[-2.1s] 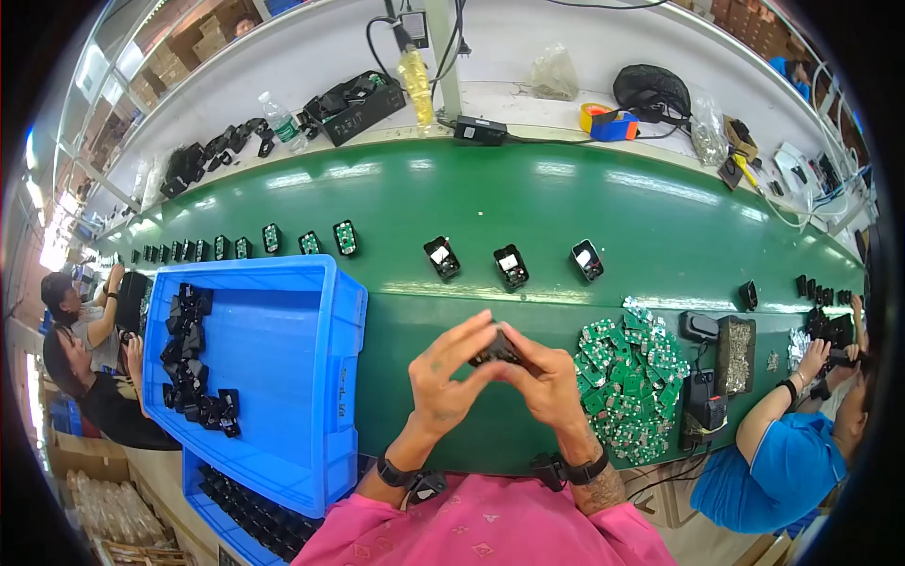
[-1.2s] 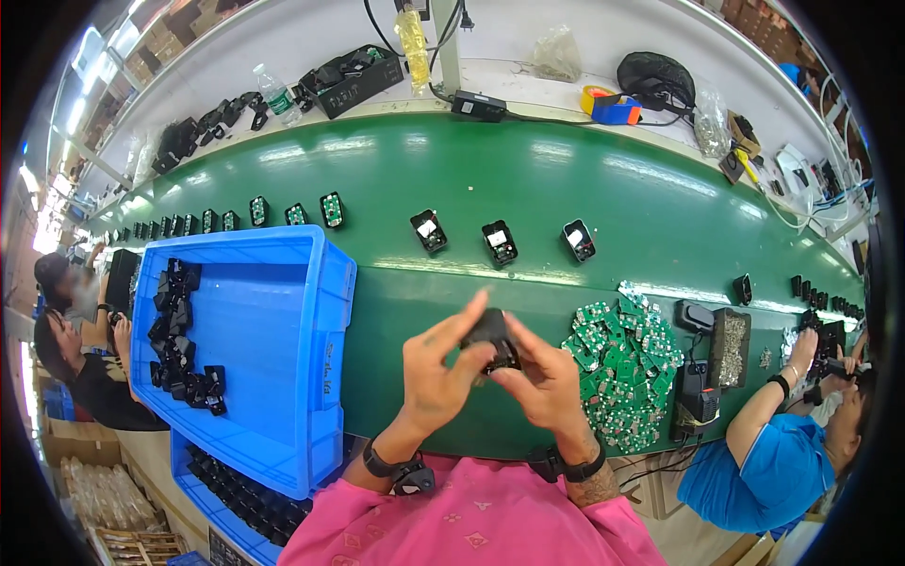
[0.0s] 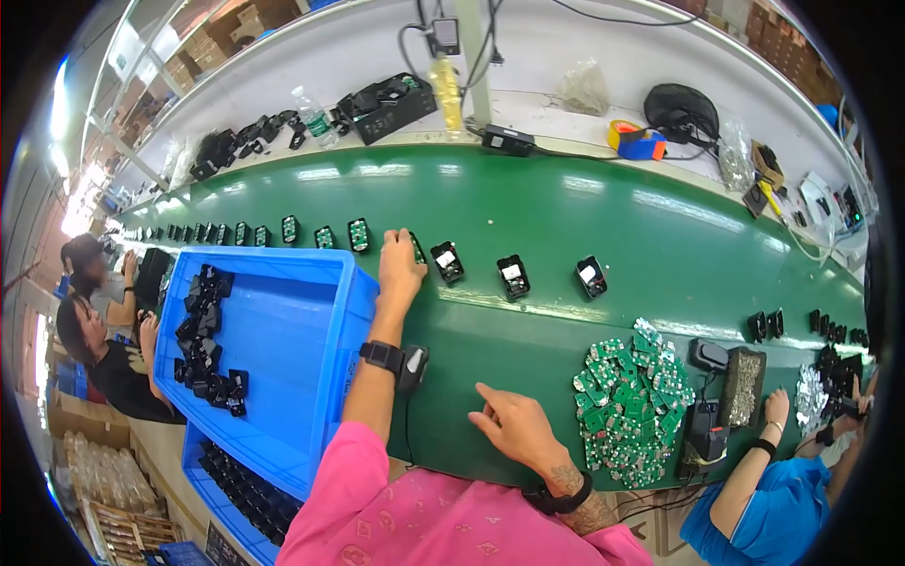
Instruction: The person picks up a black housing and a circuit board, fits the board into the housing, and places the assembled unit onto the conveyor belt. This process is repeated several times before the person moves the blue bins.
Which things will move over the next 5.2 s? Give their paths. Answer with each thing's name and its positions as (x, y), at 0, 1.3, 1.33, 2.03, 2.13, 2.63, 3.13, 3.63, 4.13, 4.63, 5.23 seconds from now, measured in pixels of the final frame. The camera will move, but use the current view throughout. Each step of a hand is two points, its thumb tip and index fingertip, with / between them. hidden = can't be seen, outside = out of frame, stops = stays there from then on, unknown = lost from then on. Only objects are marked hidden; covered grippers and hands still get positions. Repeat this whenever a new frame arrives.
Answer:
black housing with fitted circuit board: (414, 249) (395, 245) stops
black plastic housing: (513, 276) (537, 306) (536, 307) (553, 340) (553, 338) (557, 346) (559, 342) (550, 338) (539, 326) stops
left hand: (421, 269)/(405, 234) (533, 356)/(559, 330) (539, 353)/(563, 332) (566, 357)/(570, 357) (566, 360)/(571, 358) (571, 385)/(578, 323) (568, 361)/(577, 325) (571, 360)/(579, 328) (565, 356)/(574, 324) (565, 359)/(577, 327) (569, 360)/(580, 329)
right hand: (477, 417)/(481, 388) (588, 379)/(600, 355) (587, 376)/(599, 352) (572, 384)/(586, 358) (574, 382)/(588, 358) (581, 382)/(590, 357) (587, 367)/(594, 350) (587, 360)/(589, 359) stops

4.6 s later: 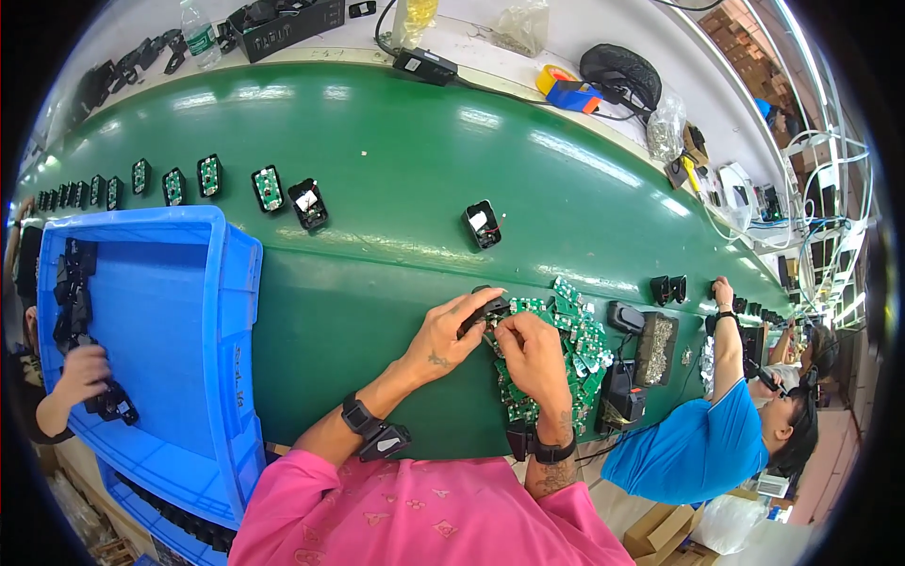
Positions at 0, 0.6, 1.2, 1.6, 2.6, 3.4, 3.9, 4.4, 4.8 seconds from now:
black plastic housing: (484, 314) (487, 315) (459, 298) (451, 308) (459, 325) (466, 326) (441, 314) (456, 325) (461, 319)
green circuit board: (492, 324) (480, 316) (468, 308) (459, 332) (465, 337) (469, 341) (433, 333) (448, 335) (465, 337)
left hand: (481, 324)/(497, 289) (486, 326)/(502, 293) (462, 332)/(462, 273) (458, 328)/(462, 285) (447, 335)/(444, 282) (462, 335)/(466, 296) (443, 330)/(445, 290) (454, 336)/(460, 292) (446, 339)/(459, 292)
right hand: (503, 331)/(506, 331) (505, 328)/(506, 329) (484, 318)/(477, 321) (481, 329)/(477, 343) (479, 345)/(479, 351) (476, 347)/(483, 323) (439, 350)/(450, 336) (460, 362)/(465, 347) (476, 349)/(479, 355)

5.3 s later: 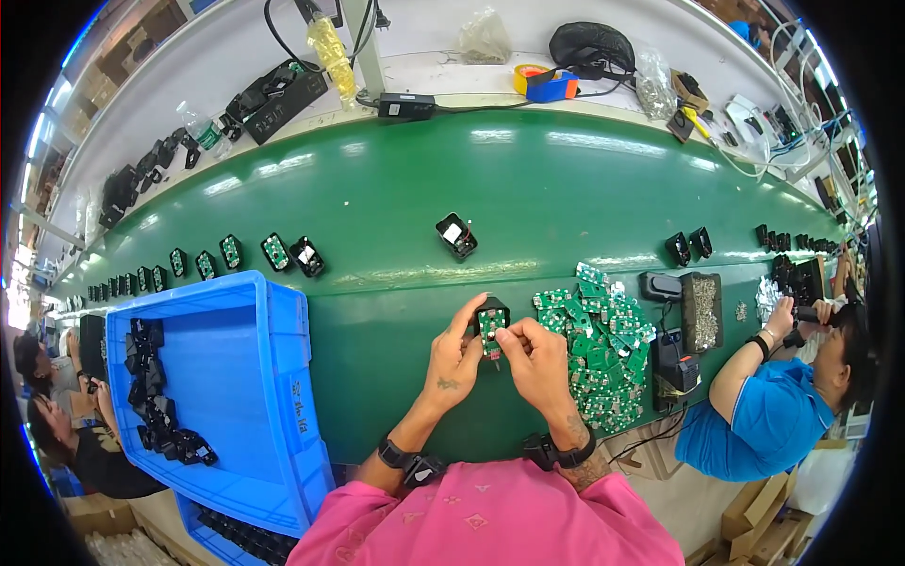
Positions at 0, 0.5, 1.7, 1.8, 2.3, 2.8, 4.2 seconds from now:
black plastic housing: (491, 320) (483, 326) (501, 321) (507, 317) (477, 273) (427, 257) (411, 263)
green circuit board: (492, 330) (483, 331) hidden hidden (469, 273) (413, 253) (403, 261)
left hand: (478, 339)/(480, 295) (475, 323)/(475, 302) (484, 326)/(488, 300) (492, 322)/(494, 295) (458, 270)/(466, 256) (404, 261)/(401, 245) (392, 257)/(395, 246)
right hand: (502, 332)/(507, 341) (499, 333)/(509, 335) (504, 326)/(506, 299) (508, 324)/(511, 295) (468, 280)/(472, 259) (419, 263)/(420, 244) (408, 280)/(413, 249)

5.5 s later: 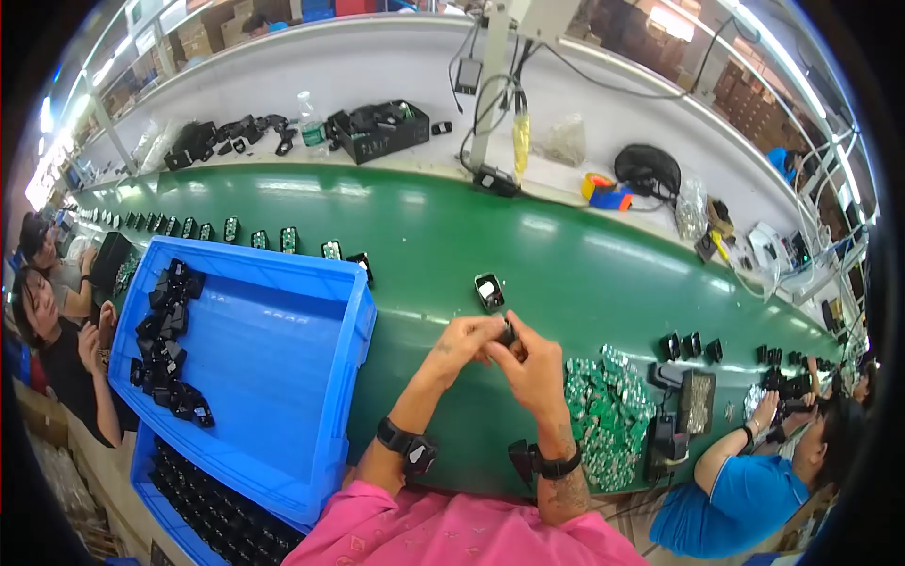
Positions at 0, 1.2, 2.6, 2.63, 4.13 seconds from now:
black plastic housing: (503, 333) (415, 267) stops
black plastic housing: (489, 293) (490, 296) (526, 347) (525, 347) (522, 330)
green circuit board: hidden hidden (542, 340) (542, 341) (561, 341)
left hand: (498, 325)/(508, 327) (509, 305)/(493, 275) (532, 354)/(535, 349) stops
right hand: (492, 349)/(512, 316) (589, 385)/(587, 364) (545, 347)/(549, 342) (547, 346)/(551, 341) (571, 350)/(569, 349)

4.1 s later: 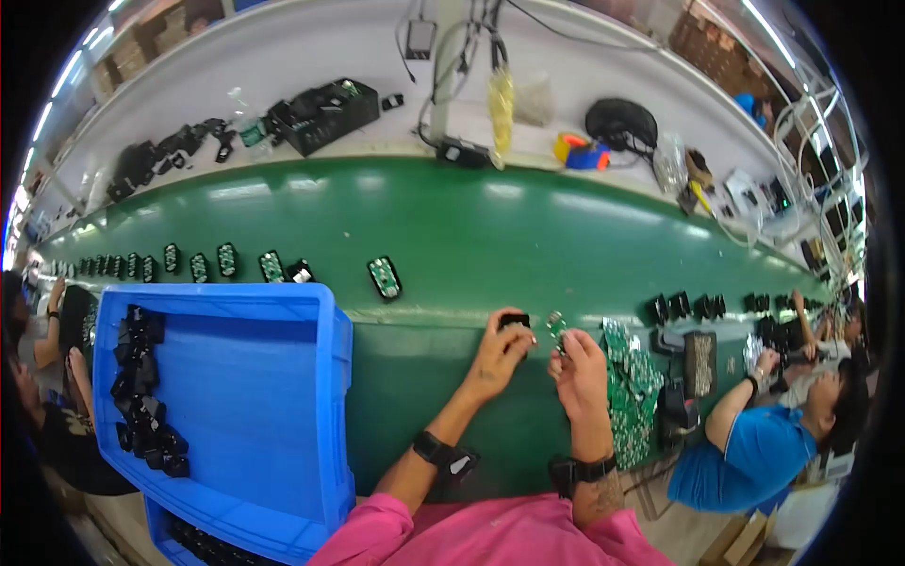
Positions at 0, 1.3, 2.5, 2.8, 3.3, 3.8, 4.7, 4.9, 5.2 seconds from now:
black plastic housing: (513, 325) (533, 347) (533, 341) (533, 346) (533, 355) (535, 352) (561, 356) (531, 341) (529, 340)
green circuit board: (557, 330) (535, 348) (533, 354) (532, 356) (535, 363) (534, 361) (536, 348) stops
left hand: (528, 342)/(529, 340) (536, 359)/(536, 325) (530, 359)/(532, 323) (530, 362)/(538, 326) (528, 366)/(543, 332) (532, 368)/(540, 331) (552, 368)/(560, 340) (531, 359)/(539, 318) (536, 364)/(540, 319)
right hand: (570, 339)/(567, 337) (546, 353)/(556, 345) (540, 362)/(544, 361) (540, 366)/(543, 366) (541, 370)/(544, 370) (545, 369)/(548, 371) (558, 369)/(559, 369) (546, 349)/(552, 349) (546, 341)/(552, 347)

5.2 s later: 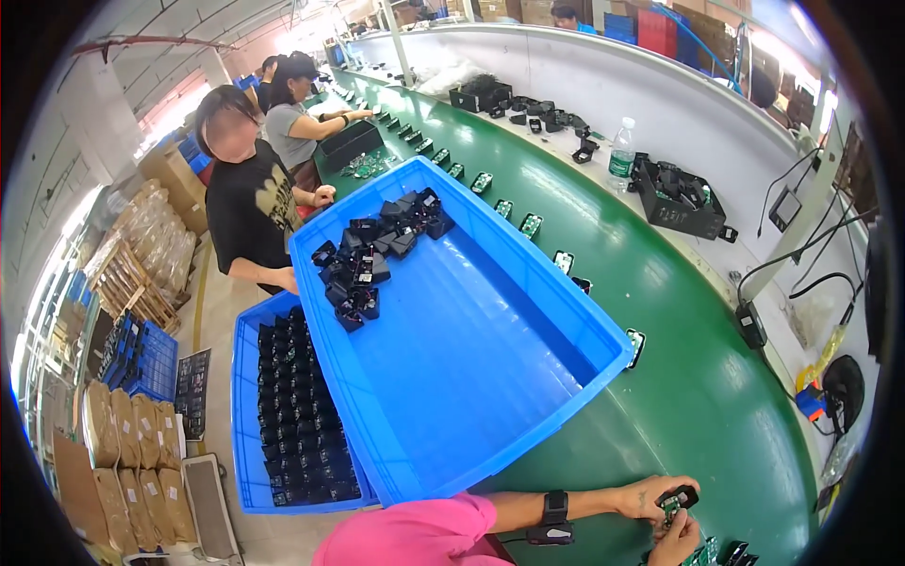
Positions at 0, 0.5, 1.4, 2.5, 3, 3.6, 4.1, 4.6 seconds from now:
green circuit board: (672, 508) (676, 515) (666, 520) (673, 507) (671, 503) (674, 490) stops
left hand: (662, 519)/(697, 491) (656, 522)/(694, 498) (663, 513)/(691, 490) (663, 501)/(694, 479) (668, 499)/(690, 481) (670, 490)/(681, 481) (664, 498)/(675, 488) (667, 476)/(667, 474)
right hand: (684, 509)/(680, 517) (688, 520)/(679, 524) (667, 525)/(655, 533) (677, 511)/(668, 518) (679, 505)/(668, 515) (676, 500)/(673, 504) (667, 507)/(681, 492) (644, 508)/(682, 488)

